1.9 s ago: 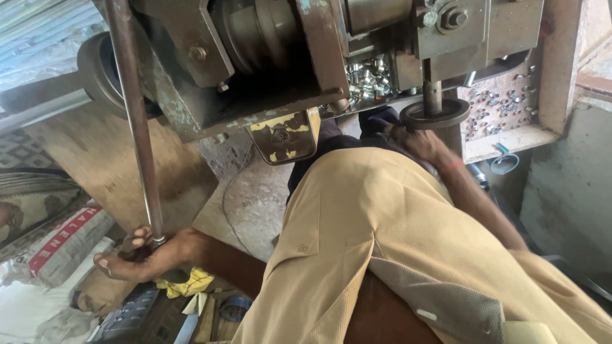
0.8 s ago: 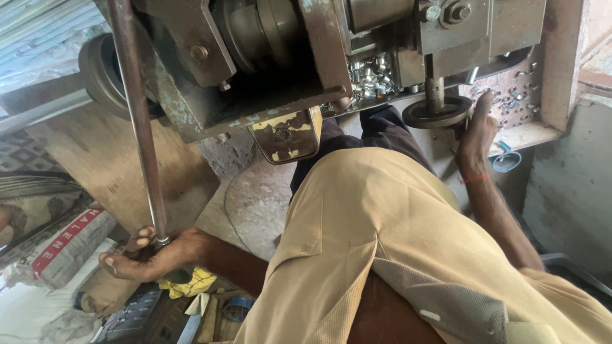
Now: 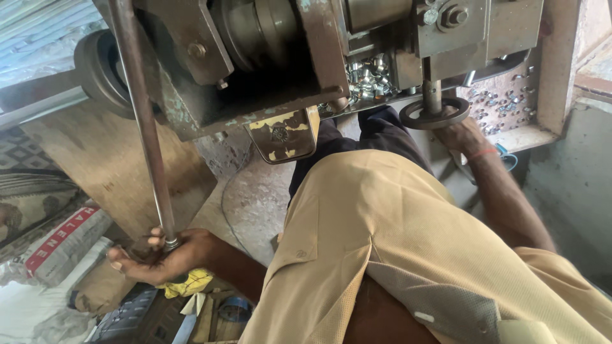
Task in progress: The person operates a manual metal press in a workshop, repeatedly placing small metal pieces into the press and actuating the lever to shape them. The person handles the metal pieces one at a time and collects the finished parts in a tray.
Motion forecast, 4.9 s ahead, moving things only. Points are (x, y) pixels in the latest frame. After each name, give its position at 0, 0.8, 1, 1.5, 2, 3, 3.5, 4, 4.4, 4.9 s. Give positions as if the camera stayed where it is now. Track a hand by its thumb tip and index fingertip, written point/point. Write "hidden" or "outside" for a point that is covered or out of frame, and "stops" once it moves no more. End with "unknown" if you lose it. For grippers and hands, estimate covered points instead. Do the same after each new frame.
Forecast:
left hand: (142, 252)/(114, 260) (101, 263)/(93, 247) (103, 265)/(91, 249) (105, 265)/(94, 245) (110, 266)/(96, 246) (103, 265)/(93, 245) (104, 266)/(90, 245) (103, 259)/(90, 244) (118, 265)/(102, 250) (101, 263)/(91, 248)
right hand: (420, 116)/(413, 108) (463, 111)/(438, 119) (493, 97)/(452, 105) (427, 115)/(419, 136) (412, 139)/(411, 135) (478, 106)/(444, 114) (495, 99)/(454, 118) (450, 119)/(440, 117) (420, 116)/(413, 111) (425, 125)/(418, 119)

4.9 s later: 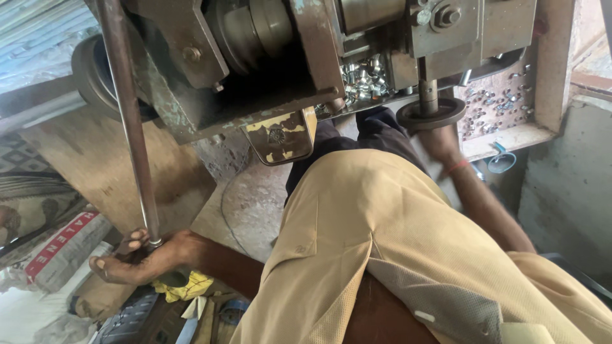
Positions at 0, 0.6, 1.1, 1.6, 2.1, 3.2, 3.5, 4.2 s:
long steel lever: (131, 120) (130, 123) (130, 123) (139, 124) (128, 124) (121, 117) stops
left hand: (100, 267)/(90, 252) (102, 268)/(91, 253) (103, 264)/(92, 252) (127, 266)/(105, 254) (101, 267)/(89, 255) stops
right hand: (423, 125)/(415, 119) (488, 90)/(447, 104) (415, 118)/(412, 122) (420, 111)/(416, 109) (431, 118)/(424, 116) (404, 121)/(402, 133) (442, 117)/(429, 120) (429, 123)/(426, 115)

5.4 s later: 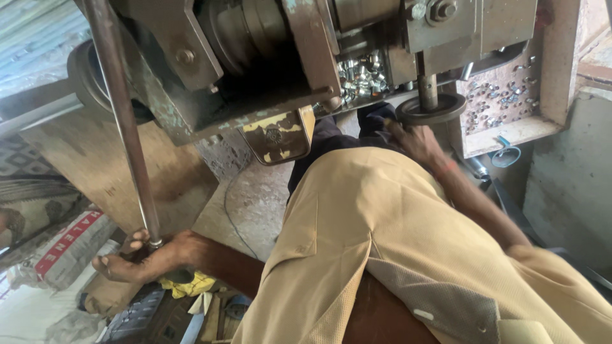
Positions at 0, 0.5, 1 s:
left hand: (108, 262)/(93, 255) (118, 272)/(106, 254) (106, 265)/(94, 257)
right hand: (394, 126)/(398, 131) (408, 120)/(403, 114) (442, 112)/(432, 108)

